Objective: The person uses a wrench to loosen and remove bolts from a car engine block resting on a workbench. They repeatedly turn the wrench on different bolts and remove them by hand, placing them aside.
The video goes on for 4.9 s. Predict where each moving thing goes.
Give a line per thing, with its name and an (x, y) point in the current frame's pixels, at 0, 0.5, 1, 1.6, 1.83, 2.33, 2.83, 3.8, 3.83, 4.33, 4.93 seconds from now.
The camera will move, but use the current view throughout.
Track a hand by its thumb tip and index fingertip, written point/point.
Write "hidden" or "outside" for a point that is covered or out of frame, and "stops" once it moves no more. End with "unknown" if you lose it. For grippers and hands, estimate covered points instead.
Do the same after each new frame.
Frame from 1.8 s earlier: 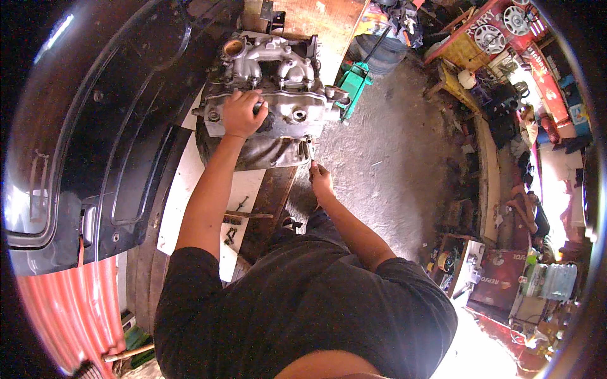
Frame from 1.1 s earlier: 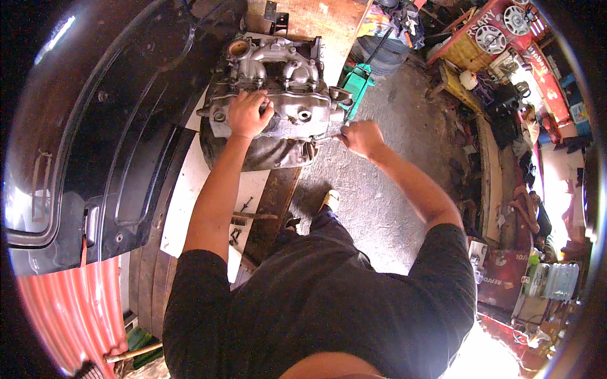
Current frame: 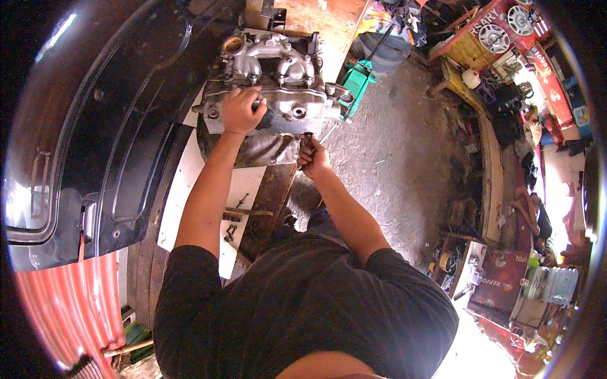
silver combination wrench: (317, 146) (323, 142) (321, 142) (325, 141) (321, 140) (320, 141) (321, 140) (317, 140) (317, 140) (342, 167) (300, 166)
dark metal bolt: (308, 135) (308, 135) (308, 136) (309, 136) (308, 135) (308, 134) (309, 134) (322, 152) (323, 153) (331, 164) (284, 172)
right hand: (314, 135)/(304, 138) (311, 136)/(307, 141) (311, 135)/(306, 139) (314, 135)/(308, 139) (312, 135)/(306, 139) (311, 135)/(308, 139) (311, 134)/(308, 138) (309, 141)/(305, 146) (307, 141)/(304, 146) (332, 170)/(329, 177) (292, 177)/(293, 179)

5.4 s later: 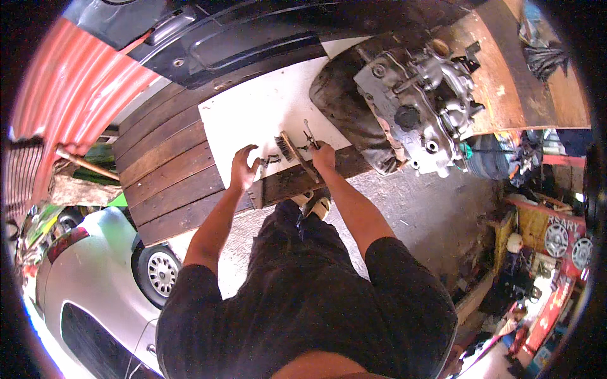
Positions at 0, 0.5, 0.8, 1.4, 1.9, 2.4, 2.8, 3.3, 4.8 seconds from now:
silver combination wrench: (311, 136) (333, 135) (392, 154) (455, 183) (455, 186) (465, 181) (461, 175) (413, 156) (388, 122)
car engine block: (398, 106) (398, 106) (398, 106) (398, 106) (411, 102) (412, 110) (411, 108) (415, 109) (413, 102)
left hand: (258, 161)/(255, 147) (255, 169)/(251, 154) (295, 121)/(297, 106) (356, 42)/(356, 42) (360, 34)/(351, 45) (351, 54)/(347, 62) (357, 49)/(356, 57) (381, 66)/(380, 61) (379, 84)/(377, 68)
right hand: (307, 146)/(315, 148) (335, 141)/(333, 143) (390, 161)/(392, 154) (459, 177)/(455, 175) (458, 181)/(453, 175) (467, 174)/(461, 168) (463, 171)/(456, 170) (414, 160)/(412, 158) (386, 134)/(388, 133)

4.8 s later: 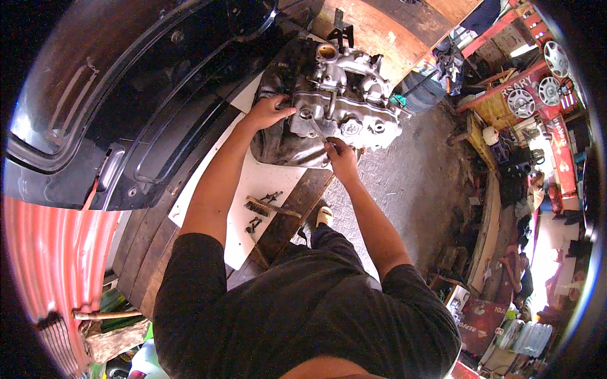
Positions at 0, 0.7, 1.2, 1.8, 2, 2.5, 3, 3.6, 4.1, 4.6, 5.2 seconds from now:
silver combination wrench: (322, 135) (321, 137) (320, 152) (321, 151) (320, 148) (322, 149) (324, 147) (328, 155) (314, 155) (305, 155) (325, 147)
left hand: (295, 111)/(286, 98) (294, 118)/(285, 97) (300, 133)/(287, 98) (307, 138)/(286, 97) (307, 138)/(286, 97) (303, 140)/(285, 98) (298, 129)/(284, 101) (300, 138)/(288, 100) (306, 140)/(287, 98) (305, 139)/(286, 98) (299, 142)/(286, 98)
right hand: (326, 145)/(328, 143) (328, 146)/(327, 148) (325, 160)/(325, 164) (326, 155)/(326, 157) (327, 154)/(329, 155) (328, 155)/(330, 156) (336, 154)/(341, 156) (332, 162)/(335, 170) (316, 161)/(314, 172) (303, 159)/(296, 168) (327, 151)/(332, 153)

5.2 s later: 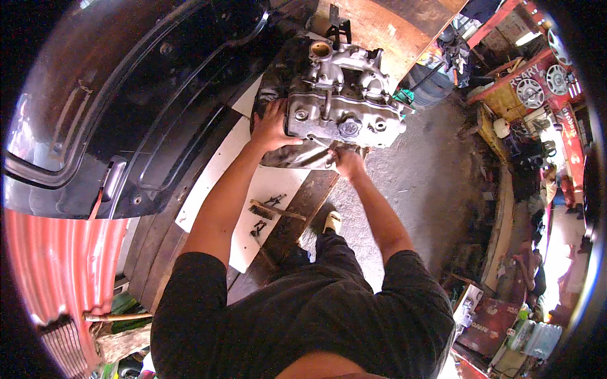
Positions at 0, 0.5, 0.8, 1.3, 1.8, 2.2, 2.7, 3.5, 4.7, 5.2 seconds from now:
silver combination wrench: (327, 148) (328, 143) (320, 155) (309, 157) (327, 141) (334, 137) (312, 160) (323, 153) (308, 157) (320, 157)
right hand: (329, 152)/(335, 153) (336, 151)/(344, 156) (323, 160)/(320, 175) (308, 160)/(303, 170) (331, 144)/(343, 151) (346, 144)/(352, 145) (314, 167)/(310, 175) (328, 157)/(330, 159) (309, 163)/(302, 175) (320, 159)/(320, 163)

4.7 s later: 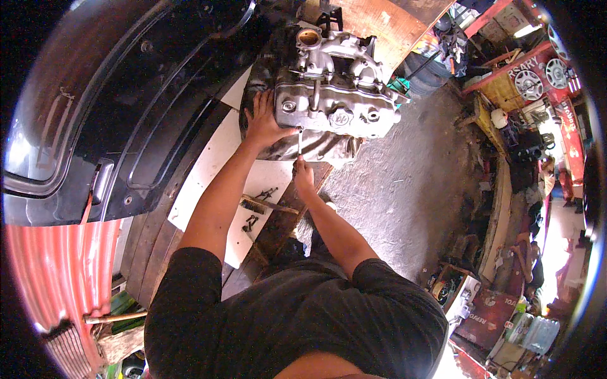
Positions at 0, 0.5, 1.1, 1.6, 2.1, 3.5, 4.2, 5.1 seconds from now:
silver combination wrench: (300, 149) (313, 149) (322, 133) (303, 149) (301, 148) (297, 152) (313, 140) (314, 153)
right hand: (301, 155)/(294, 167) (313, 151)/(313, 155) (332, 139)/(344, 146) (303, 156)/(300, 169) (299, 152)/(295, 165) (300, 158)/(298, 164) (324, 144)/(334, 148) (316, 159)/(311, 162)

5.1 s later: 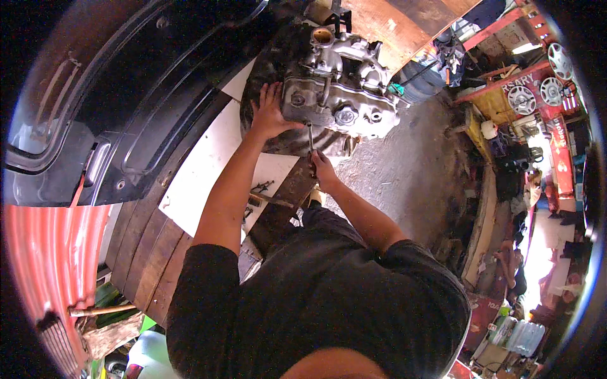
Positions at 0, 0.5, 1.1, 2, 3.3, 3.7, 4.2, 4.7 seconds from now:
silver combination wrench: (311, 145) (298, 141) (323, 124) (299, 141) (321, 120) (311, 149) (293, 141) (293, 142)
right hand: (313, 150)/(307, 153) (299, 146)/(294, 154) (329, 131)/(339, 135) (299, 148)/(296, 150) (333, 123)/(341, 127) (314, 155)/(310, 153) (291, 149)/(287, 150) (290, 151)/(286, 153)

